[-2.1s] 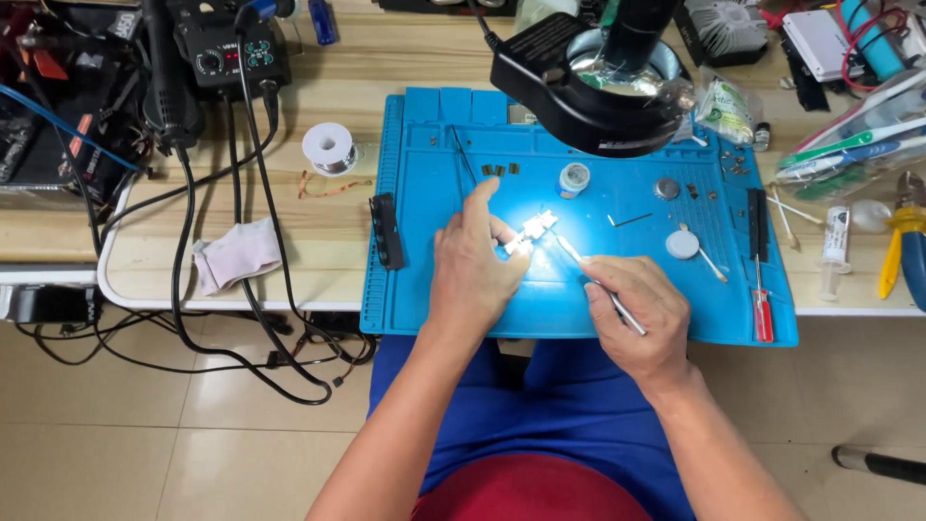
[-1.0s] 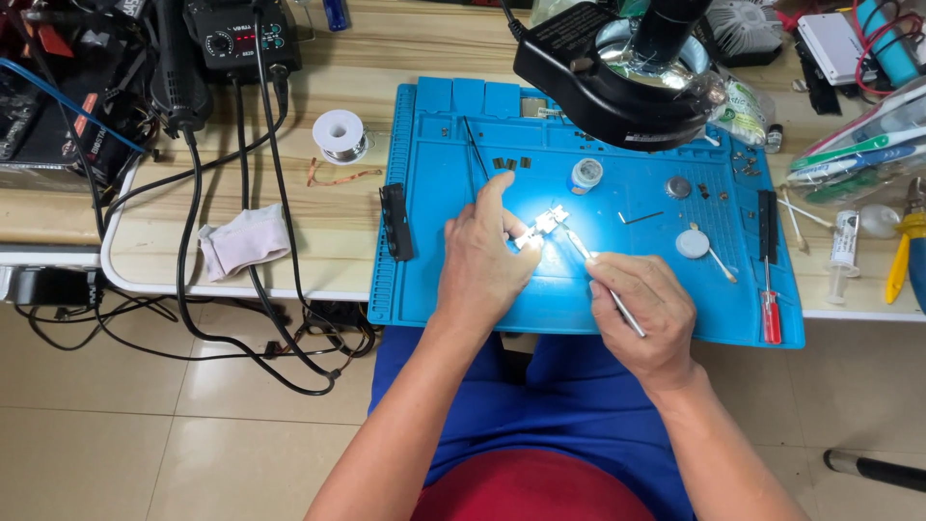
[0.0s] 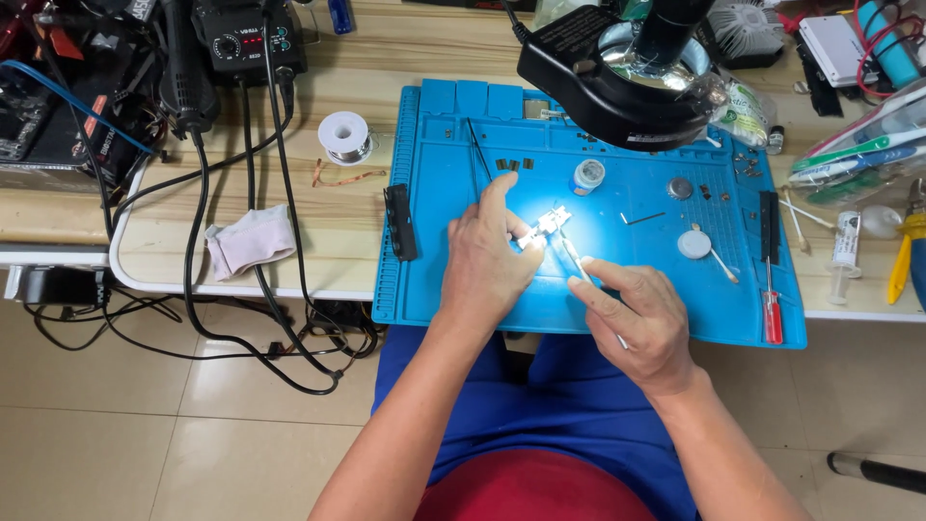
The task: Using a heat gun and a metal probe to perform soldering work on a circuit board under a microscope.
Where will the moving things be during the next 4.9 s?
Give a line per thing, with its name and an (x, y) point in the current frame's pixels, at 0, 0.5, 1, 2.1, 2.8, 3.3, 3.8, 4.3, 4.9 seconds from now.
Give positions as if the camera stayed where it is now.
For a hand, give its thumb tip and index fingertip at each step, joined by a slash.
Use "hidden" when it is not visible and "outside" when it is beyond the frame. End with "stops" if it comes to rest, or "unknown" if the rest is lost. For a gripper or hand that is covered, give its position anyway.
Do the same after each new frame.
silver metal probe knife: (593, 288) (622, 280) (620, 280) (607, 283) (616, 281) (607, 285) (618, 282) stops
right hand: (594, 289)/(567, 282) (611, 269)/(604, 258) (607, 267)/(599, 259) (600, 275)/(588, 266) (607, 268)/(596, 261) (599, 279)/(588, 271) (608, 268)/(598, 261) (614, 265)/(602, 257) (608, 270)/(599, 260)

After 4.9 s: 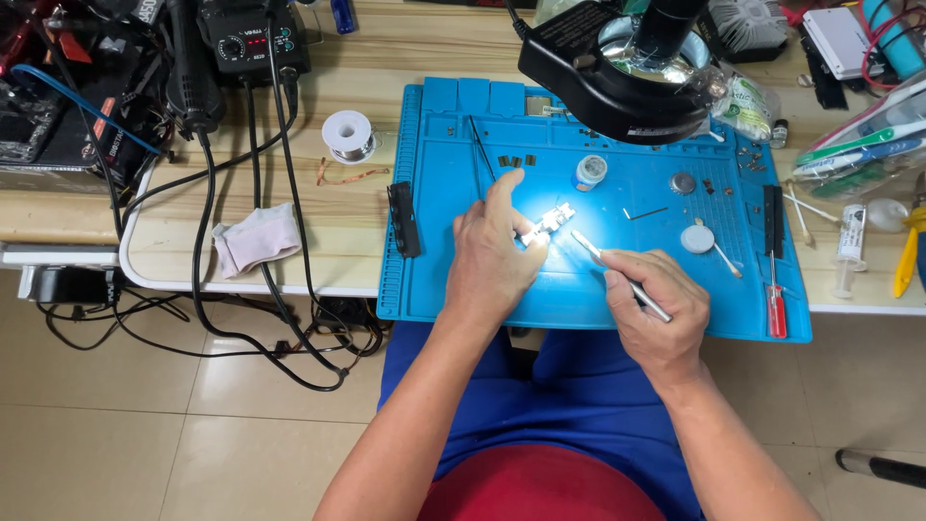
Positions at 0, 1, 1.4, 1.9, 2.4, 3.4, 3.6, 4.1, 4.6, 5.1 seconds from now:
silver metal probe knife: (619, 275) (605, 283) (602, 283) (617, 273) (618, 278) (664, 249) (678, 241) (682, 226) (660, 222) (670, 226)
left hand: (533, 244)/(522, 175) (534, 244)/(520, 175) (535, 244)/(520, 175) (533, 244)/(520, 175) (534, 244)/(521, 174) (543, 247)/(525, 182) (535, 238)/(518, 192) (603, 176)/(591, 121) (592, 185)/(582, 141) (593, 176)/(586, 140)
right hand: (610, 264)/(601, 255) (596, 278)/(586, 271) (597, 276)/(583, 270) (610, 263)/(599, 253) (607, 268)/(598, 258) (661, 250)/(656, 231) (671, 243)/(670, 224) (670, 223)/(669, 209) (652, 219)/(642, 214) (661, 225)/(650, 217)

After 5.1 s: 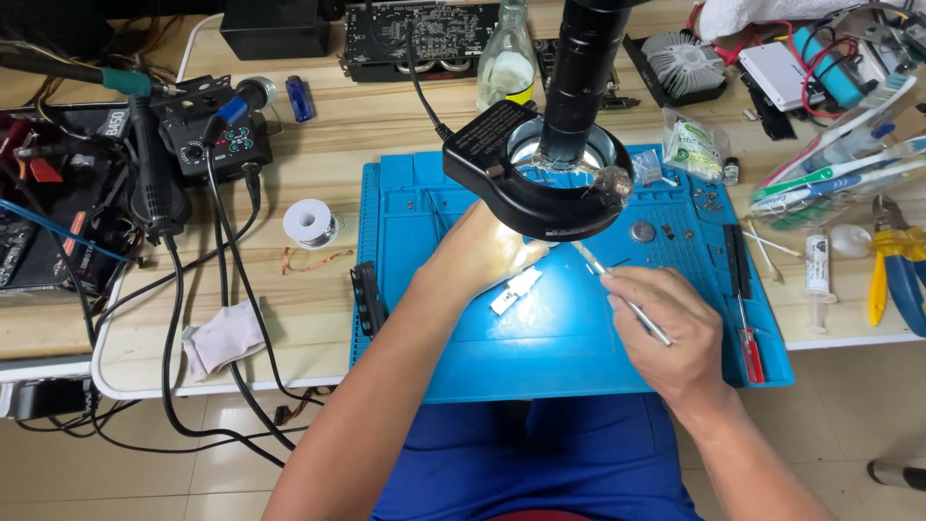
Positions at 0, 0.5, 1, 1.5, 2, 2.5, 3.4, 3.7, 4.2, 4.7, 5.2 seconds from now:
silver metal probe knife: (621, 292) (597, 291) (608, 296) (622, 332) (605, 335) (595, 342) (584, 346) (584, 348) (579, 342) (580, 344) (582, 350)
left hand: (544, 242)/(535, 205) (539, 234)/(533, 204) (534, 227)/(532, 204) (519, 237)/(521, 220) (502, 316)/(491, 301) (500, 317)/(491, 313) (500, 317)/(491, 316) (500, 316)/(492, 314) (499, 317)/(495, 310) stops
right hand: (613, 290)/(600, 285) (609, 295)/(579, 291) (607, 294)/(584, 290) (603, 320)/(601, 314) (583, 320)/(580, 312) (576, 322)/(570, 321) (562, 330)/(559, 327) (561, 331)/(557, 326) (558, 328)/(556, 322) (555, 329)/(553, 323) (558, 334)/(556, 330)

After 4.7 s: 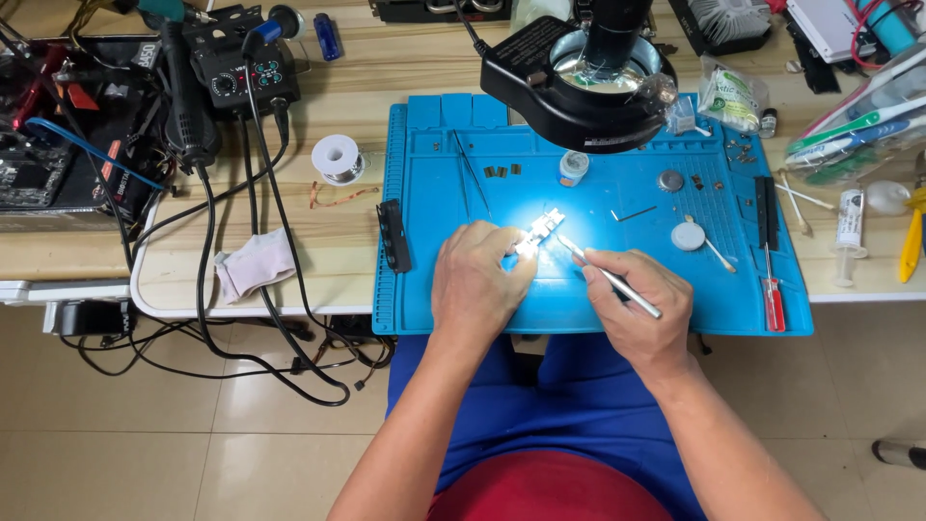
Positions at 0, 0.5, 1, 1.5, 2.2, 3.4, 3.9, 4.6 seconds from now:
silver metal probe knife: (608, 275) (609, 281) (635, 270) (651, 267) (625, 268) (597, 282) (597, 280) (701, 330)
left hand: (524, 254)/(521, 245) (524, 256)/(521, 245) (518, 252)/(520, 238) (576, 245)/(501, 174) (520, 254)/(496, 183) (519, 254)/(499, 189) (521, 252)/(500, 187) (530, 250)/(503, 186)
right hand: (583, 261)/(581, 254) (586, 265)/(584, 261) (619, 259)/(614, 244) (624, 255)/(625, 242) (596, 259)/(594, 246) (568, 271)/(565, 262) (567, 270)/(564, 259) (666, 326)/(663, 296)

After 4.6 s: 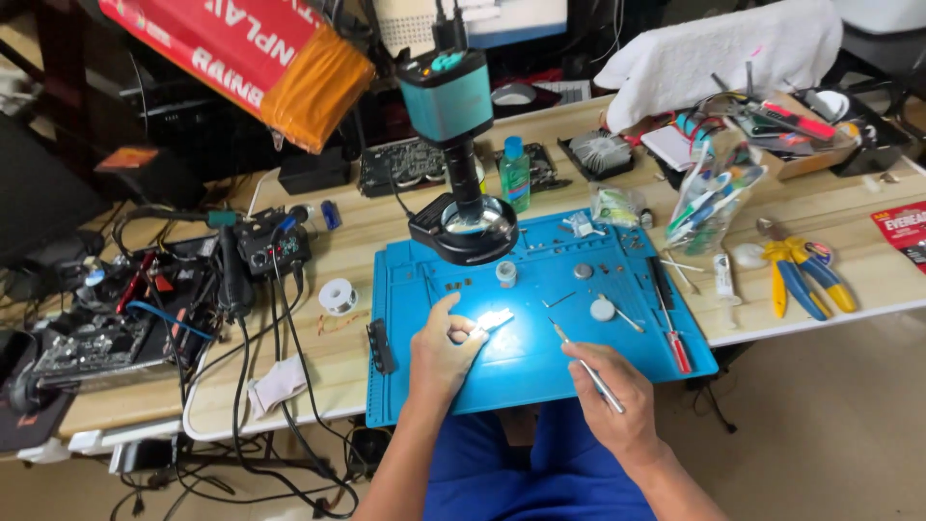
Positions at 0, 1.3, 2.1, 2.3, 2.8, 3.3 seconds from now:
silver metal probe knife: (587, 368) (627, 278) (595, 280) stops
left hand: (483, 337)/(455, 293) (490, 339)/(475, 324) (477, 334)/(471, 297) (477, 337)/(474, 304) (478, 328)/(466, 290) (477, 326)/(464, 290)
right hand: (575, 373)/(567, 350) (629, 297)/(622, 276) (535, 346)/(527, 334) (530, 340)/(526, 333) (490, 251)/(489, 230) (455, 271)/(462, 262)

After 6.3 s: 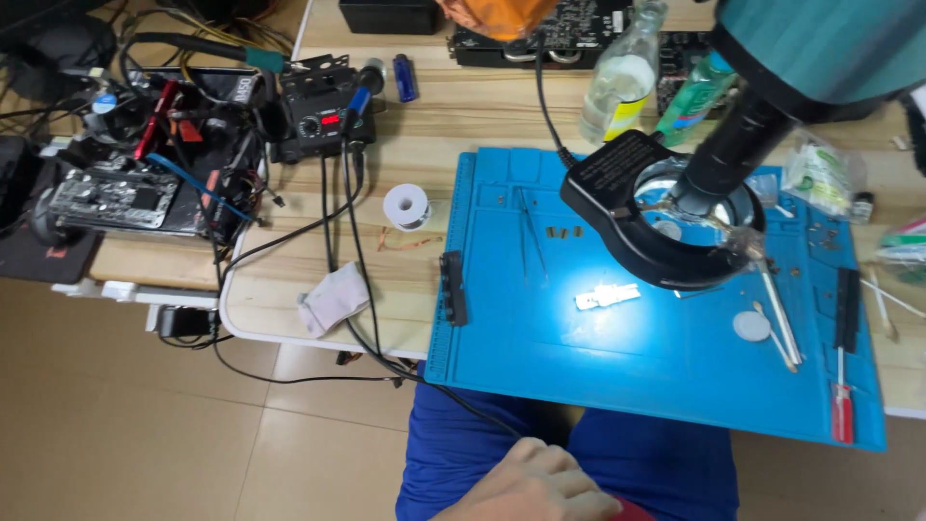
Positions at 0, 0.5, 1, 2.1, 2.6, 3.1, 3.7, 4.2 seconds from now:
black heat gun: hidden (814, 394) (841, 382) (839, 359) (850, 377) (837, 359) (824, 355) (853, 365)
left hand: outside/(619, 514) (562, 509)/(577, 472) (570, 323)/(559, 301) (561, 319)/(564, 311) stops

